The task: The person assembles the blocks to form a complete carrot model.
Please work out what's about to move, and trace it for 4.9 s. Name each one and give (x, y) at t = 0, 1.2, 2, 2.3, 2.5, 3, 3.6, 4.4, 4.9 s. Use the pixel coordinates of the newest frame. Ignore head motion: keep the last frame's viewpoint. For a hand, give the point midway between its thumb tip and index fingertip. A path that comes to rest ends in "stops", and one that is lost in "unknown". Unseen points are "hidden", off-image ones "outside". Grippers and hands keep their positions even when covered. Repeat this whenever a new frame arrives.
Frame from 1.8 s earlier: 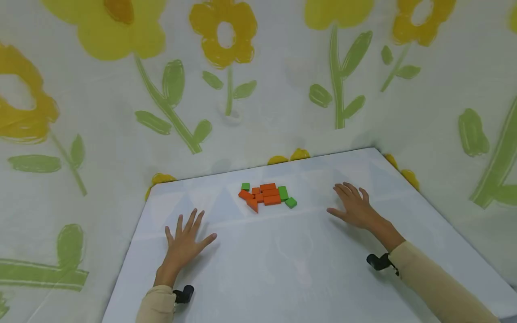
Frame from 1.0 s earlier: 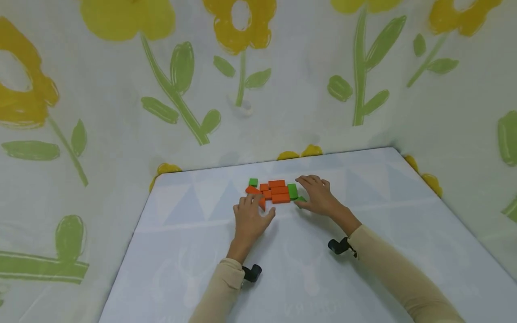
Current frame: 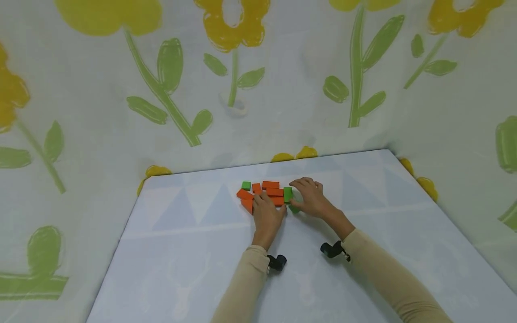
orange rectangular block: (275, 201) (252, 234) stops
orange rectangular block: (275, 192) (275, 192) (274, 193) (274, 193) (274, 192) (275, 195) (273, 196) (260, 231) (259, 234)
left hand: (273, 200) (252, 235) (247, 236) stops
right hand: (288, 193) (275, 193) (272, 193) (271, 193) (271, 193) (272, 196) (270, 198) (257, 233) (256, 237)

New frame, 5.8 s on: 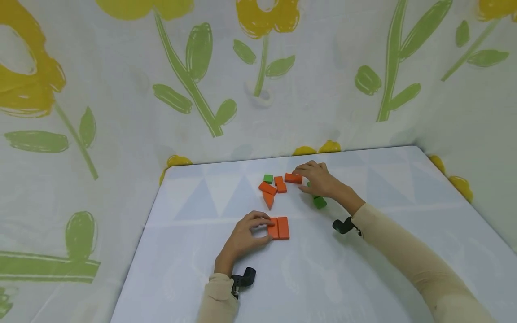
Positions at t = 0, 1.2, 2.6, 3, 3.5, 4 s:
orange rectangular block: (293, 179) (293, 179) (298, 207) (298, 219) (297, 226) (296, 228)
right hand: (295, 182) (290, 180) (295, 208) (293, 221) (292, 227) (291, 230)

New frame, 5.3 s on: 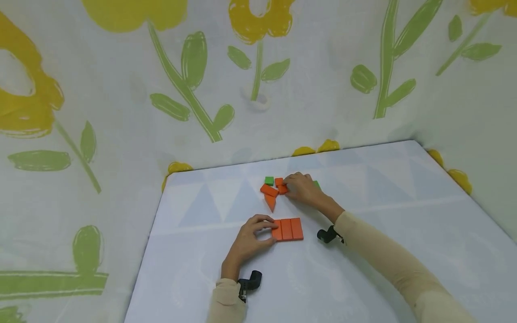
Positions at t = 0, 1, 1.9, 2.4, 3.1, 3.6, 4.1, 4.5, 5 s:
orange square block: (283, 189) (288, 224) (287, 246) stops
orange square block: (279, 181) (279, 181) (279, 181) (279, 181) (279, 181) (279, 183) (289, 199) (295, 226) (298, 244)
right hand: (283, 190) (288, 227) (286, 249) (293, 221) (281, 183) (277, 183) (288, 203) (294, 231) (297, 247)

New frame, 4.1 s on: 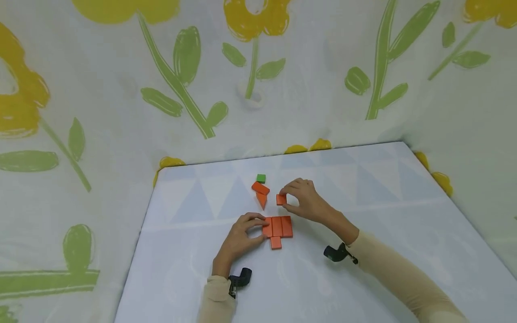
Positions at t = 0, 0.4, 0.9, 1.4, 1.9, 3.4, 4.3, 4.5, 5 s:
orange square block: (281, 199) (286, 226) (288, 243) stops
orange rectangular block: (260, 188) (260, 188) (260, 188) (260, 188) (260, 188) (260, 188) (271, 192) (273, 198) (281, 216)
right hand: (280, 202) (285, 230) (287, 245) (285, 247) (284, 246) (263, 192) (275, 195) (277, 202) (287, 221)

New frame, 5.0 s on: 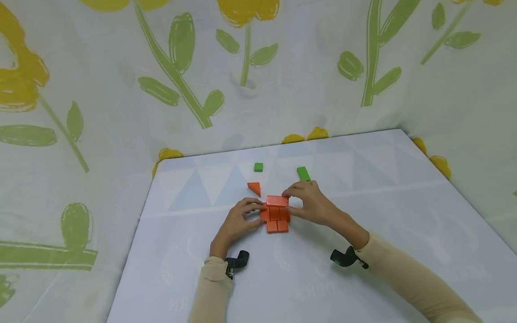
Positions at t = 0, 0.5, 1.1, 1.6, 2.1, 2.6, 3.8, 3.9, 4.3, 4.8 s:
orange rectangular block: (277, 201) (279, 220) (278, 235) stops
right hand: (282, 205) (284, 222) (282, 237) (283, 238) (283, 220) (263, 186) (255, 185) (255, 186) (255, 187) (261, 186)

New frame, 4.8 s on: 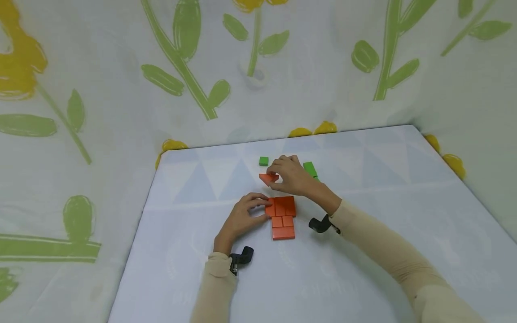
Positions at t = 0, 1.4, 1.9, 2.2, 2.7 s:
orange triangular block: (268, 179) (284, 238) stops
right hand: (267, 182) (286, 243) (286, 246) (284, 242) (307, 174)

